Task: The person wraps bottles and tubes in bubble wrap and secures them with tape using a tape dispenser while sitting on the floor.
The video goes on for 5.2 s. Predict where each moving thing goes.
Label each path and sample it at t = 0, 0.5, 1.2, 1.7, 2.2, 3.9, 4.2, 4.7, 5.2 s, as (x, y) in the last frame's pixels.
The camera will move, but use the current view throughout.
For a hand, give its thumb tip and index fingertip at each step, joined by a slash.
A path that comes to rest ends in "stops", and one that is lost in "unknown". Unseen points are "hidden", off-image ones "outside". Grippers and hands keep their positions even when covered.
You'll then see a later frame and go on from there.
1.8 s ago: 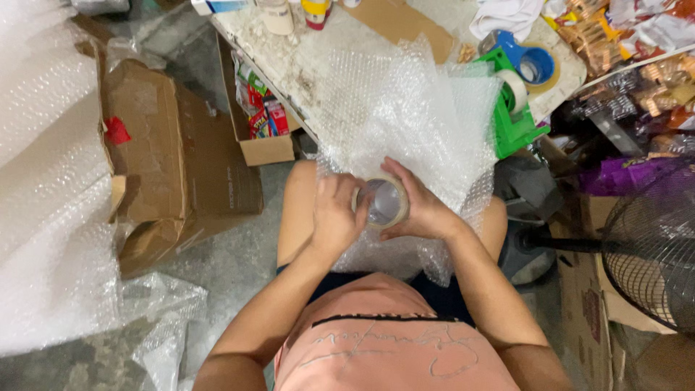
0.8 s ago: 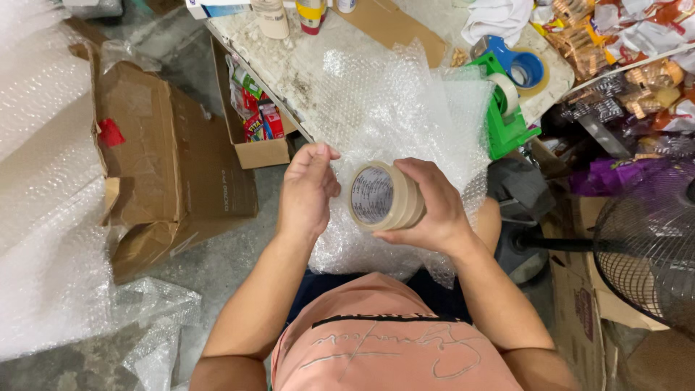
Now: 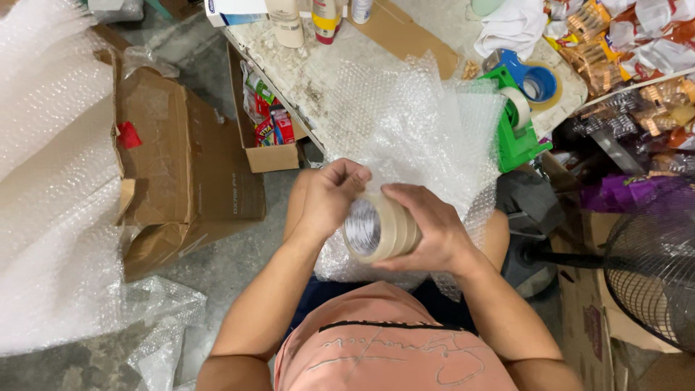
stack of clear tape rolls: (380, 227) (388, 206) (434, 183) (417, 188) (418, 196) (574, 93) stops
clear plastic wrapper scrap: (364, 187) (341, 211) (340, 176) (244, 112) hidden hidden hidden hidden hidden
small cardboard box of packets: (266, 117) (266, 117) (266, 117) (266, 117) (266, 117) (266, 117) (254, 111) (237, 94) (257, 82)
stack of bubble wrap sheets: (413, 157) (413, 157) (413, 157) (413, 157) (413, 157) (413, 157) (385, 116) (375, 109) (379, 136)
left hand: (369, 170)/(371, 176) (323, 183)/(317, 169) (351, 199)/(343, 194) (239, 103)/(229, 99) outside (270, 138)/(255, 126) (278, 135)/(273, 124) (315, 123)/(307, 107) (198, 160)/(143, 143)
right hand: (378, 264)/(390, 188) (378, 246)/(387, 168) (425, 201)/(443, 148) (410, 188)/(422, 161) (411, 196)/(423, 168) unknown

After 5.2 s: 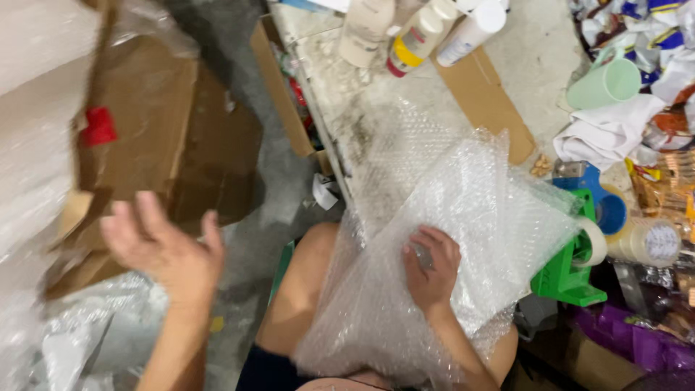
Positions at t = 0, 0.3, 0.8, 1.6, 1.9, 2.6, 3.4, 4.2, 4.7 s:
large cardboard box of bubble wrap: (109, 157) (89, 184) (149, 219) (246, 345) (246, 345) (246, 345) (246, 345) (246, 345) (79, 166)
stack of bubble wrap sheets: (434, 255) (430, 273) (431, 285) (417, 269) (417, 261) (427, 281) (432, 279) (429, 288) (429, 288)
left hand: (211, 217)/(148, 196) (106, 210)/(84, 219) (279, 163)/(243, 143) (384, 283)/(355, 248) (425, 390)/(440, 323) (402, 387)/(417, 384) outside/(447, 381) (353, 320)/(357, 295) (267, 133)/(222, 111)
right hand: (407, 248)/(413, 238) (404, 255)/(411, 245) (424, 278)/(431, 265) (466, 279)/(501, 258) (460, 270)/(490, 250) (474, 277)/(496, 260) (490, 334)/(483, 335) (522, 335)/(533, 309) (412, 267)/(440, 235)

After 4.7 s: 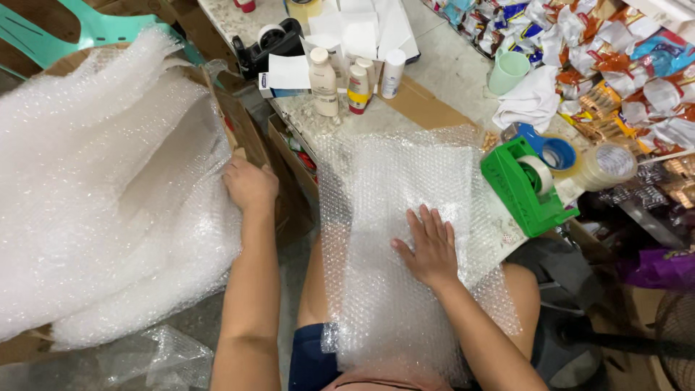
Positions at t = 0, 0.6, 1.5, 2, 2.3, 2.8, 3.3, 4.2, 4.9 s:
large cardboard box of bubble wrap: (147, 190) (170, 186) (188, 198) stops
left hand: (265, 165)/(233, 155) (267, 134)/(262, 135) (419, 221)/(412, 191) (365, 196)/(347, 184) (361, 201)/(355, 197) (366, 200)/(355, 194) (378, 207)/(350, 183) (432, 243)/(414, 204) (431, 244)/(412, 205)
right hand: (395, 242)/(412, 212) (387, 243)/(407, 214) outside/(380, 362) (440, 279)/(456, 266) (442, 266)/(448, 266) (440, 264)/(447, 267) (450, 267)/(460, 273) (385, 388)/(373, 361) outside/(377, 383)

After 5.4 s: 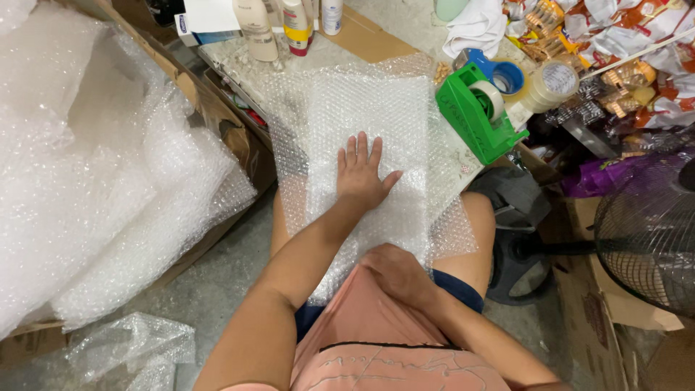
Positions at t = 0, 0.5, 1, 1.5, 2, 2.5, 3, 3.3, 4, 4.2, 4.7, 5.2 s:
twin pack of red-capped lotion bottles: (298, 26) (298, 26) (305, 6) (330, 8) (393, 177) (382, 152) (379, 195) (373, 198) (432, 181) (432, 181) (432, 181) (434, 169)
white paper slip: hidden hidden hidden outside (417, 157) (515, 175) (452, 205) (436, 214) (372, 211) (372, 209) (369, 134) (371, 133)
white paper slip: hidden hidden hidden hidden hidden hidden (510, 136) (506, 136) (513, 201) (504, 202) (498, 176) hidden
left hand: (400, 173)/(377, 138) (374, 148)/(367, 135) (320, 21)/(280, 8) (340, 23)/(310, 0) (386, 198)/(396, 161) (380, 184)/(376, 159) (439, 221)/(447, 185) (427, 204)/(424, 204) (368, 191)/(369, 197) (367, 185)/(369, 192) (363, 125)/(359, 121) (380, 208)/(367, 175)
right hand: (370, 272)/(362, 265) (369, 161)/(377, 140) (364, 163)/(380, 140) (368, 164)/(381, 142) (423, 170)/(400, 116) (518, 171)/(521, 159) (539, 123)/(544, 111) (560, 114)/(556, 108) (517, 160)/(518, 160) (499, 166)/(506, 167) (502, 155)/(526, 145) (515, 104)/(514, 85)

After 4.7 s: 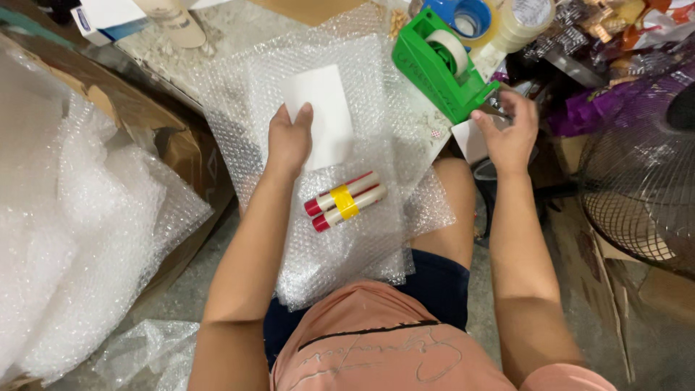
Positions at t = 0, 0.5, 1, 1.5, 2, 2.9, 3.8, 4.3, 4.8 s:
twin pack of red-capped lotion bottles: (345, 201) (359, 184) (328, 165) (259, 240) (290, 324) (250, 312) (253, 304) (136, 374) hidden
blue packing tape dispenser: (462, 17) (471, 15) outside (492, 92) (447, 175) (473, 156) (482, 190) (458, 190) (378, 225)
left hand: (312, 107)/(310, 101) (344, 198)/(325, 163) (344, 231)/(331, 178) (299, 190)/(313, 153) (315, 233)/(370, 253) (352, 221)/(366, 212) (361, 245)/(370, 225) (278, 290)/(327, 240) (216, 246)/(286, 212)
right hand: (475, 114)/(501, 99) (488, 47)/(485, 24) (505, 10)/outside (581, 84)/(512, 75) (515, 145)/(462, 143) (528, 96)/(493, 116) (553, 131)/(508, 135) (501, 151)/(483, 139) (437, 237)/(392, 182)

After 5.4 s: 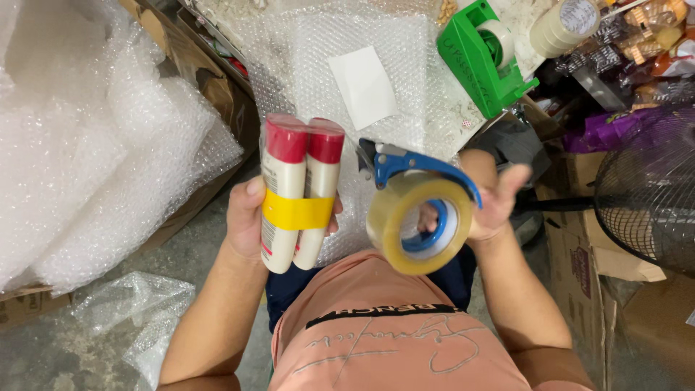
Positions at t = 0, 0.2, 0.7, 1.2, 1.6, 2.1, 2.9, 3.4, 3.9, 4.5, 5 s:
twin pack of red-capped lotion bottles: (299, 195) (308, 196) (295, 223) (343, 250) (341, 247) (360, 257) (321, 190) (255, 190) (339, 201) (370, 255) (355, 271)
blue packing tape dispenser: (420, 206) (401, 228) (441, 217) (451, 217) (485, 198) (460, 219) (418, 144) (466, 177) (541, 169) (488, 195) (523, 201)
left hand: (257, 179)/(325, 163) (261, 186)/(330, 158) (247, 232)/(328, 173) (330, 295)/(381, 206) (321, 291)/(378, 199) (338, 308)/(387, 238) (336, 223)/(336, 158) (208, 206)/(287, 141) (329, 209)/(354, 175) (365, 219)/(404, 217) (363, 248)/(378, 236)
right hand: (501, 193)/(426, 169) (461, 213)/(400, 221) (511, 222)/(446, 216) (475, 251)/(474, 214) (529, 224)/(508, 194) (504, 250)/(486, 217) (410, 206)/(443, 171) (503, 193)/(479, 179) (607, 194)/(542, 163) (533, 210)/(508, 196) (581, 210)/(534, 197)

